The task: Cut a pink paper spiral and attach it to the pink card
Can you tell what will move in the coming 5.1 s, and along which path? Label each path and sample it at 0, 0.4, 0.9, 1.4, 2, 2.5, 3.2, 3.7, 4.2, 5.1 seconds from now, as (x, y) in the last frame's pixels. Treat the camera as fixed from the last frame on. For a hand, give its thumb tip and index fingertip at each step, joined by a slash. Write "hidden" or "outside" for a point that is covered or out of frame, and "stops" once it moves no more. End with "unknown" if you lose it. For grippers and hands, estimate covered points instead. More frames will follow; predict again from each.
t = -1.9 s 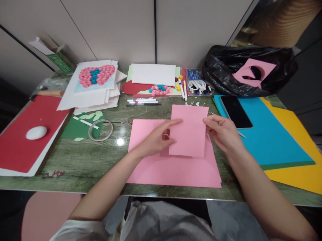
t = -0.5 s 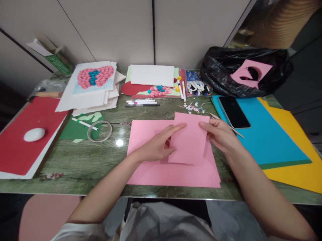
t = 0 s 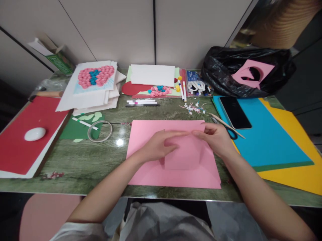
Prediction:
small pink paper square: (183, 150) (185, 152) (185, 153) (188, 157) (185, 156) (182, 158) (184, 159) (182, 162) (181, 165) (175, 155)
left hand: (180, 146)/(190, 134) (179, 149)/(195, 137) (182, 152)/(195, 136) (183, 154)/(191, 127) (182, 141)/(183, 129) (174, 133)/(174, 128) (178, 136)/(175, 143) (180, 137)/(176, 143) (180, 140)/(178, 146) (175, 133)/(174, 136)
right hand: (193, 133)/(197, 136) (200, 130)/(203, 133) (196, 130)/(199, 135) (196, 129)/(198, 134) (192, 133)/(194, 136) (187, 135)/(190, 139) (188, 136)/(191, 140) (185, 138)/(188, 142) (184, 141)/(187, 144) (185, 138)/(187, 140)

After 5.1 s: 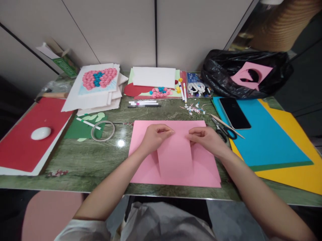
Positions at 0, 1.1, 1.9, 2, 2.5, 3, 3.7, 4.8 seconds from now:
small pink paper square: (175, 153) (178, 151) (182, 145) (182, 143) (181, 139) (179, 133) (175, 129) (175, 125)
left hand: (175, 132)/(174, 135) (169, 128)/(165, 132) (166, 125)/(164, 129) (166, 125)/(164, 128) (164, 123)/(161, 126) (160, 118)/(158, 121) (155, 115)/(153, 118) (165, 123)/(164, 126)
right hand: (185, 137)/(187, 140) (185, 138)/(190, 143) (191, 134)/(195, 138) (191, 133)/(194, 138) (191, 133)/(193, 137) (192, 132)/(199, 139) (192, 133)/(196, 139) (191, 131)/(195, 137)

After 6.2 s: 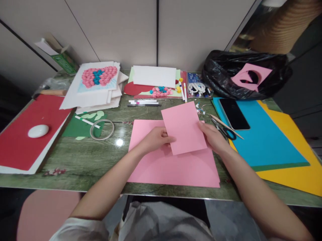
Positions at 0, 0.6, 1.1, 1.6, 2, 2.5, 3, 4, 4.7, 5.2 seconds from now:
small pink paper square: (184, 128) (184, 128) (182, 124) (180, 120) (178, 117) (183, 128) (195, 118) (192, 121) (187, 120) (178, 126)
red paper circle: (133, 89) (133, 89) (133, 89) (133, 89) (133, 89) (133, 89) (139, 90) (198, 118) (192, 117) (182, 126)
left hand: (177, 140)/(176, 141) (178, 140)/(180, 139) (176, 135)/(176, 135) (173, 131)/(175, 128) (170, 128)/(173, 124) (168, 126)/(168, 127) (137, 97)/(137, 92) (173, 129)/(179, 131) (174, 132)/(176, 125) (177, 131)/(178, 125)
right hand: (197, 123)/(191, 130) (196, 124)/(193, 134) (195, 125)/(198, 138) (199, 125)/(204, 142) (199, 125)/(206, 141) (196, 125)/(197, 132) (209, 117)/(207, 122) (209, 117)/(203, 115) (199, 125)/(197, 126) (190, 136)/(188, 127)

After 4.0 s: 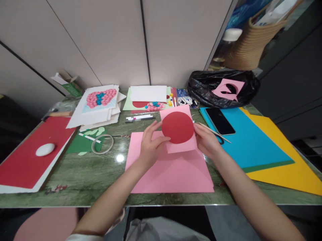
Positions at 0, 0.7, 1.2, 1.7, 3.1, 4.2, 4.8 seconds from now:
small pink paper square: (179, 130) (175, 130) (168, 135) (168, 134) (170, 138) stops
red paper circle: (178, 127) (174, 127) (167, 134) (167, 135) stops
right hand: (192, 125)/(188, 125) (186, 133)/(185, 134) (179, 143)/(177, 135) (181, 137)/(181, 135) (182, 135)/(182, 136) (181, 136)/(182, 136) (183, 133)/(179, 133)

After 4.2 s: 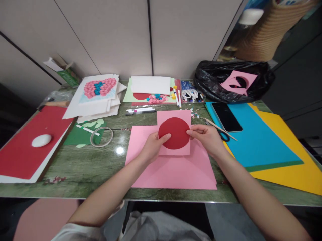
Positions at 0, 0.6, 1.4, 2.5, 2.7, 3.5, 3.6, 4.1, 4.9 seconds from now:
small pink paper square: (174, 133) (173, 132) (170, 130) (174, 133) (175, 134) (171, 134) (167, 130) (160, 127) (160, 128)
red paper circle: (174, 133) (173, 132) (170, 130) (174, 133) (176, 134) (171, 135) (167, 131) (160, 127) (160, 128)
black-handled scissors: (217, 132) (217, 132) (213, 131) (196, 126) (196, 127) (195, 127) (196, 126) (189, 136) (188, 136)
left hand: (171, 134)/(173, 131) (170, 133)/(172, 131) (168, 131)/(169, 129) (171, 135)/(173, 132) (173, 135)/(175, 133) (171, 136)/(169, 133) (167, 132)/(165, 128) (161, 128)/(158, 123) (160, 128)/(158, 124)
right hand: (186, 132)/(187, 132) (189, 128)/(183, 129) (214, 131)/(214, 130) (187, 134)/(188, 130) (187, 136)/(191, 134) (186, 135)/(190, 134) (188, 135)/(190, 136) (186, 145)/(195, 150) (185, 145)/(196, 151)

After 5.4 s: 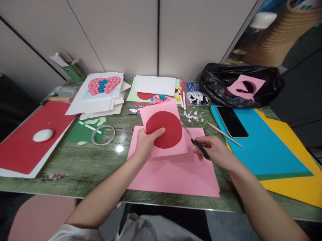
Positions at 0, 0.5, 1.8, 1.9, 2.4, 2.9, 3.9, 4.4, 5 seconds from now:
small pink paper square: (164, 129) (166, 132) (167, 134) (168, 134) (167, 133) (169, 138) (169, 138) (171, 141) (171, 142)
red paper circle: (164, 129) (166, 132) (167, 134) (168, 134) (167, 133) (169, 137) (169, 138) (171, 140) (170, 141)
left hand: (165, 129)/(162, 125) (167, 132)/(165, 128) (169, 132)/(166, 129) (169, 132)/(166, 129) (169, 132)/(166, 129) (171, 136)/(169, 133) (170, 137)/(168, 134) (172, 139)/(171, 136) (171, 140)/(169, 137)
right hand: (190, 149)/(201, 156) (188, 149)/(196, 156) (188, 148)/(198, 155) (188, 148)/(197, 155) (190, 150)/(201, 155) (190, 149)/(200, 155) (195, 151)/(208, 156) stops

